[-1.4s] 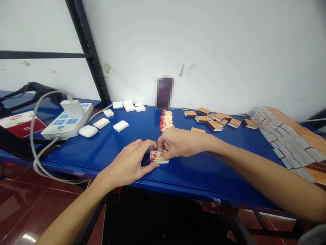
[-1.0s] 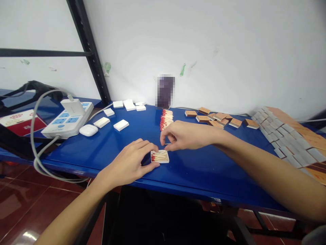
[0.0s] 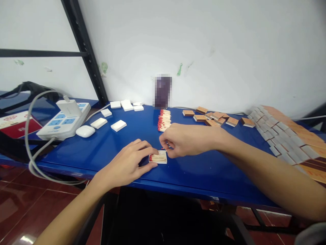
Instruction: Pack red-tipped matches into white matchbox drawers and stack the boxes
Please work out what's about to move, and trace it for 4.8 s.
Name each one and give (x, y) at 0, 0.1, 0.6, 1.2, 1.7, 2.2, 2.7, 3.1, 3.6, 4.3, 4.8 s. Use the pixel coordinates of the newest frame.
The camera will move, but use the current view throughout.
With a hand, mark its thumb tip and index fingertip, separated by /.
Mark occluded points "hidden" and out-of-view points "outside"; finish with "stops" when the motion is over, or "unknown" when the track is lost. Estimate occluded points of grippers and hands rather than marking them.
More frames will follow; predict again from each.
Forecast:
red-tipped match: (165, 148) (161, 153) (158, 154) hidden hidden hidden hidden hidden hidden hidden hidden
red-tipped match: hidden hidden hidden (163, 145) (164, 135) (164, 135) (164, 135) hidden hidden hidden hidden
left hand: (157, 163)/(159, 158) (157, 162)/(159, 159) (157, 162)/(152, 155) (157, 164)/(158, 156) (157, 164)/(150, 159) stops
right hand: (170, 154)/(172, 152) (164, 154)/(166, 153) (163, 155)/(161, 155) (170, 149)/(172, 149) (173, 134)/(172, 133) (168, 134)/(166, 133) (168, 134)/(167, 134) (169, 135)/(168, 136) (168, 139)/(168, 140) (168, 139)/(167, 140) (168, 140)/(167, 142)

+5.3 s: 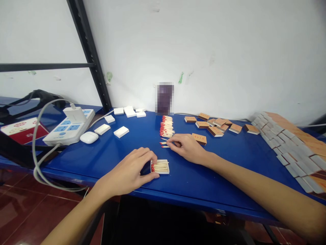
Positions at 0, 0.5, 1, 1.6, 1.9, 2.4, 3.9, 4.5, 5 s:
right hand: (168, 144)/(168, 147) (168, 141)/(165, 141) (168, 143)/(165, 145) (170, 138)/(167, 138) (170, 138)/(169, 141) (168, 141)/(168, 144) (169, 139)/(169, 142) (166, 141)/(175, 146) (167, 149)/(168, 148)

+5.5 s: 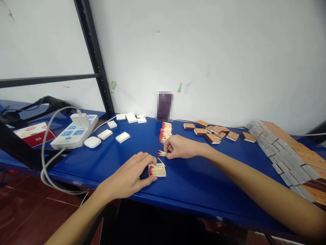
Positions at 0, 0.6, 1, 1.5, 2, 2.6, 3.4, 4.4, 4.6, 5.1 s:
small bunch of red-tipped matches: (162, 154) (164, 152) (158, 170) (156, 170) hidden hidden hidden hidden hidden hidden
red-tipped match: (161, 161) (161, 161) (161, 161) (161, 161) (161, 161) (160, 163) (160, 164) (167, 158) (160, 163) (158, 167)
left hand: (156, 176)/(157, 169) (155, 177)/(153, 170) (155, 177)/(157, 161) (156, 178)/(159, 169) (156, 174)/(167, 167) (156, 173)/(161, 174) (149, 181)/(148, 174) (156, 177)/(153, 166) (158, 179)/(155, 163) (158, 180)/(154, 164)
right hand: (168, 157)/(168, 157) (170, 157)/(170, 155) (165, 176)/(164, 172) (163, 168)/(159, 164) (170, 158)/(169, 157) (168, 162)/(159, 160) (167, 163)/(158, 168) (173, 160)/(176, 162) (165, 166)/(168, 166) (160, 170)/(163, 171)

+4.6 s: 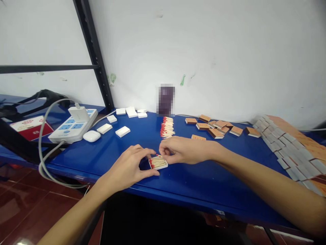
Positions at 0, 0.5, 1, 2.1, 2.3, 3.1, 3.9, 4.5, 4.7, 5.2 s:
left hand: (158, 173)/(155, 158) (159, 174)/(155, 158) (158, 176)/(159, 162) stops
right hand: (166, 160)/(169, 160) (161, 164)/(164, 165) (172, 137)/(171, 136) (175, 137)/(174, 139) (175, 138)/(175, 141) (171, 138)/(171, 140) (170, 138)/(167, 140) (171, 138)/(174, 143) (170, 141)/(171, 146) (173, 140)/(167, 142)

